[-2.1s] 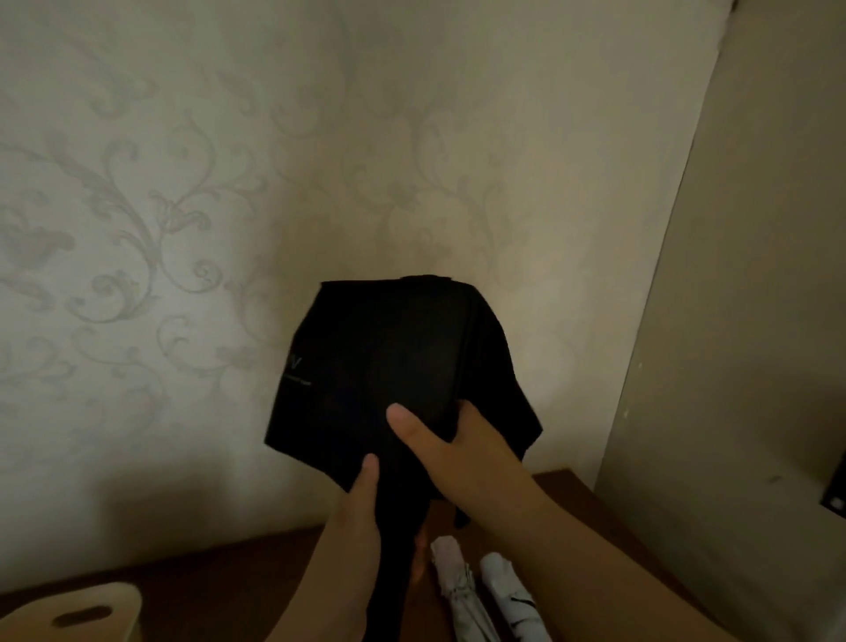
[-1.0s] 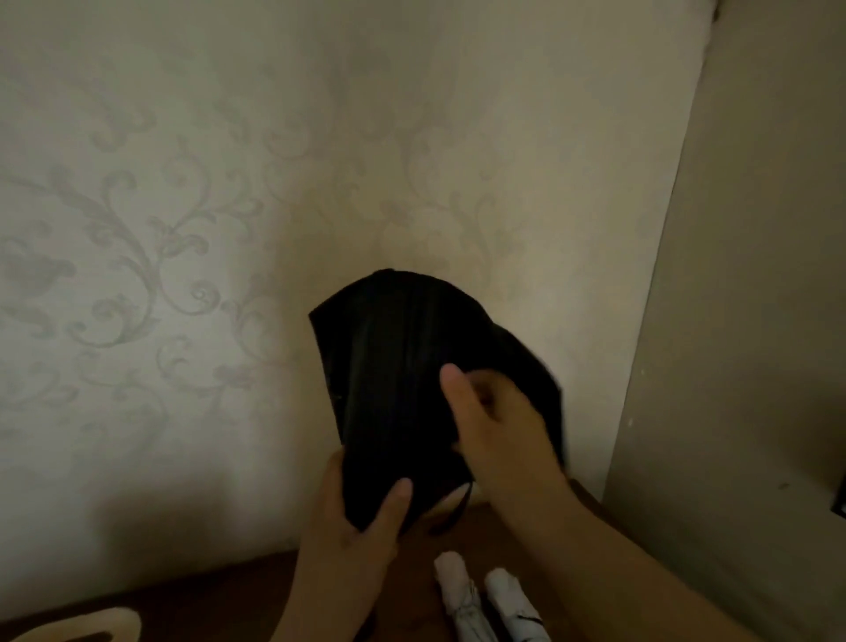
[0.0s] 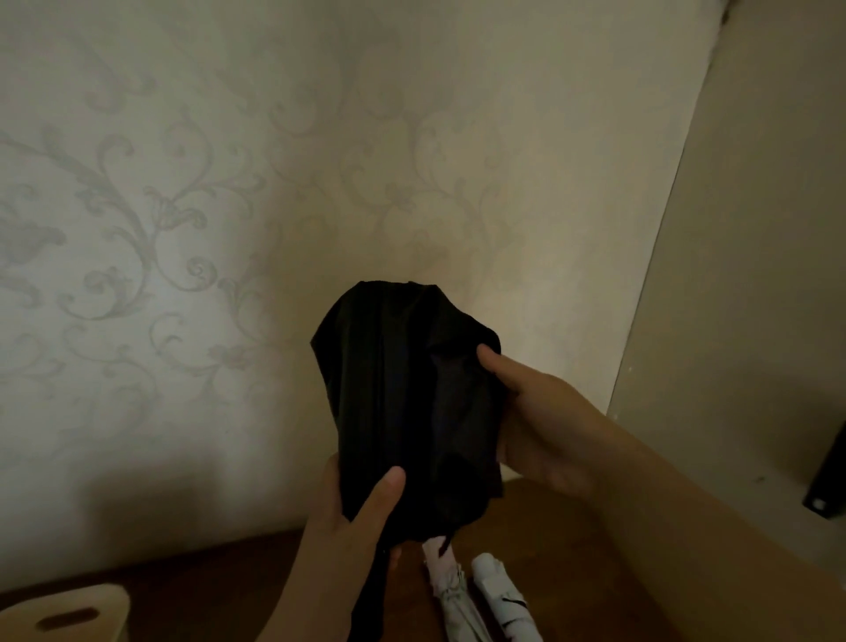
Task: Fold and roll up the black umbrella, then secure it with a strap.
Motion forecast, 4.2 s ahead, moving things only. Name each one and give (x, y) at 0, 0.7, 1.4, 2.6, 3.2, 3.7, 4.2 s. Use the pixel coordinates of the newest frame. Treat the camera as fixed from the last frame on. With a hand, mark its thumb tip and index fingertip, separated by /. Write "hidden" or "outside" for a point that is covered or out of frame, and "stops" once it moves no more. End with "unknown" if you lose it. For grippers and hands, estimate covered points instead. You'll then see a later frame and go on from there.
left hand: (400, 455)/(378, 441) (397, 517)/(376, 445) (423, 549)/(405, 456) (425, 557)/(412, 466) (420, 527)/(365, 412) (401, 532)/(347, 417) (435, 620)/(369, 424)
right hand: (470, 352)/(437, 359) (497, 346)/(455, 352) (515, 354)/(478, 358) (500, 385)/(473, 385) (492, 360)/(467, 338) (520, 371)/(506, 382) (502, 353)/(488, 347)

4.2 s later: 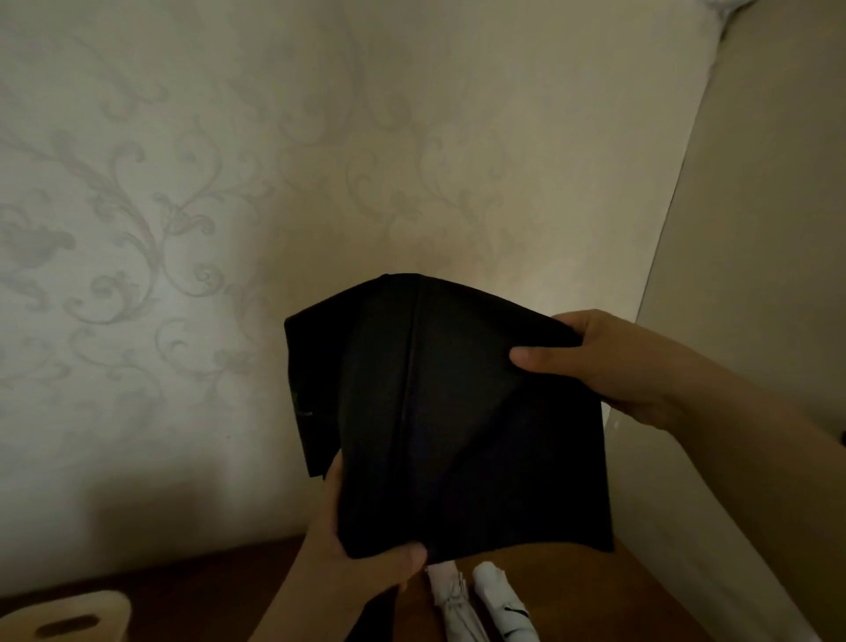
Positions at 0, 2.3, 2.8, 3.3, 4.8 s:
black folding umbrella: (423, 424) (418, 496) (412, 485) (436, 506) (443, 594)
left hand: (449, 627)/(378, 431) (405, 508)/(392, 501) (370, 497)/(368, 502) (482, 531)/(439, 482) outside
right hand: (512, 362)/(496, 356) (417, 404)/(402, 378) (472, 456)/(486, 446) (434, 502)/(452, 483) (486, 541)/(486, 521)

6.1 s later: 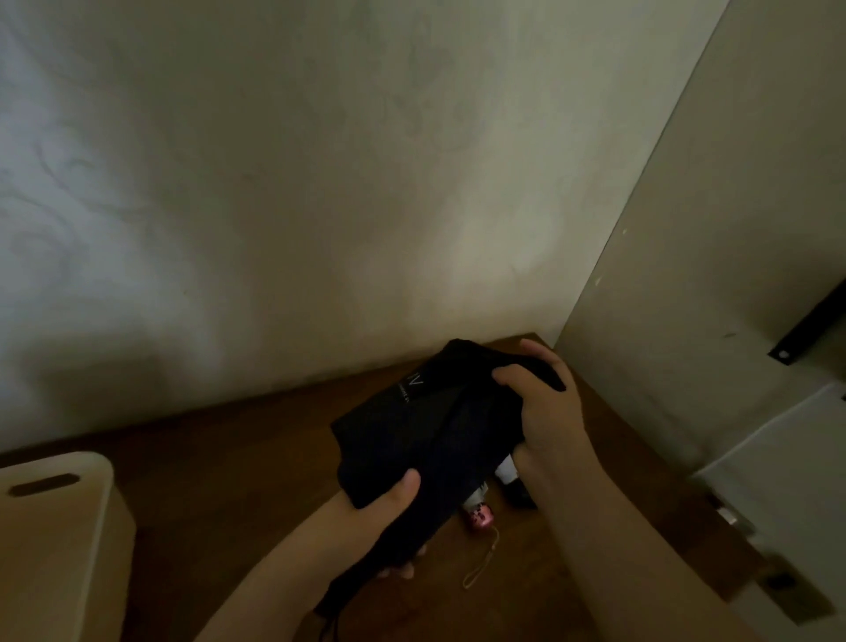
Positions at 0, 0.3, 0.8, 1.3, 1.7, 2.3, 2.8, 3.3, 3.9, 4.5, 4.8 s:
black folding umbrella: (430, 450) (469, 437) (518, 402) (513, 379) (509, 384) (488, 363) (494, 367) (478, 349) (497, 368) (502, 391) (491, 396)
left hand: (427, 472)/(429, 531) (445, 452)/(427, 467) (515, 423)/(492, 479) (501, 382)/(496, 377) (492, 413)/(491, 450) (481, 373)/(467, 440) (509, 407)/(488, 411) (492, 408)/(453, 361) (502, 441)/(465, 370) (454, 361)/(461, 374) (455, 364)/(465, 375)
right hand: (486, 375)/(505, 342) (527, 364)/(546, 331) (547, 350)/(561, 345) (548, 323)/(548, 309) (544, 303)/(517, 303) (525, 302)/(495, 305) (488, 328)/(486, 318) (474, 301)/(479, 301) (496, 307)/(495, 301) (477, 362)/(482, 324) (467, 372)/(469, 353)

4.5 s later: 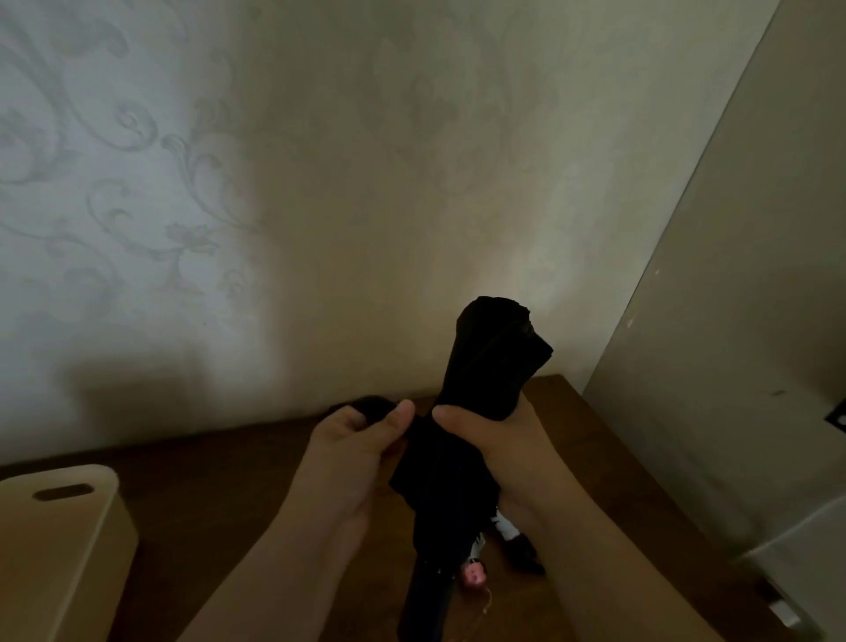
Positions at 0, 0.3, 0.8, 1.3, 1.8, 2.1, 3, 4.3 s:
black folding umbrella: (460, 443) (446, 448) (438, 461) (430, 453) (380, 434) (358, 439) (391, 464) (383, 454)
left hand: (415, 408)/(423, 422) (416, 411)/(430, 422) (410, 421)/(430, 445) (447, 513)/(429, 423) (380, 496)/(373, 421) (351, 494)/(353, 422) (395, 535)/(381, 425) (320, 537)/(361, 406)
right hand: (432, 411)/(443, 372) (417, 422)/(420, 403) (412, 431)/(416, 395) (412, 406)/(414, 387) (421, 503)/(418, 460) (416, 547)/(380, 494) (374, 420)/(396, 430) (381, 489)/(411, 482)

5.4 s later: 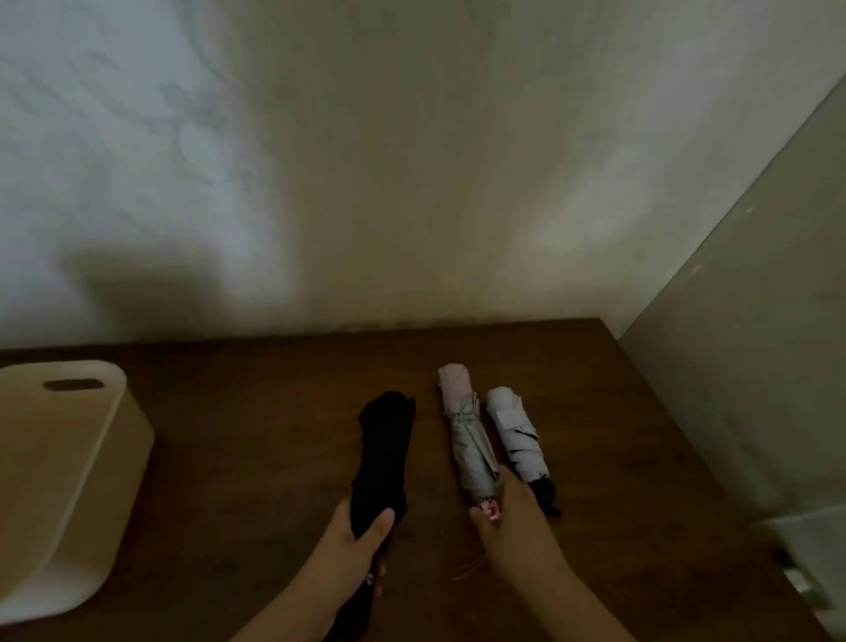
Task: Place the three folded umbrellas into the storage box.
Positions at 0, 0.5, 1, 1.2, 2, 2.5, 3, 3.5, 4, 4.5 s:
black folding umbrella: (379, 483) (285, 478) outside (87, 477) (307, 442) (312, 441) (307, 438) (307, 438) (307, 438) (298, 457)
grey umbrella with pink handle: (469, 439) (469, 439) (469, 439) (469, 439) (463, 424) (374, 425) (340, 452) (349, 473) stops
white umbrella with black handle: (521, 443) (521, 443) (521, 443) (521, 443) (521, 443) (521, 443) (521, 443) (512, 431) (378, 394) (341, 429)
cream plastic storage box: (50, 483) (50, 483) (15, 487) (149, 457) (327, 433) stops
left hand: (392, 498)/(356, 484) (284, 513)/(263, 486) outside (82, 474)/(84, 501) (303, 472)/(293, 428) (309, 462)/(299, 432) (348, 469)/(358, 429) (371, 481)/(376, 450) (323, 452)/(314, 414) (284, 466)/(292, 460)
right hand: (469, 501)/(500, 458) (291, 468)/(281, 465) (26, 590)/(61, 551) (166, 547)/(175, 530) (450, 468)/(477, 415) (367, 431)/(373, 392) (360, 438)/(357, 450) (499, 453)/(532, 411) (367, 384)/(370, 343) (339, 413)/(347, 401)

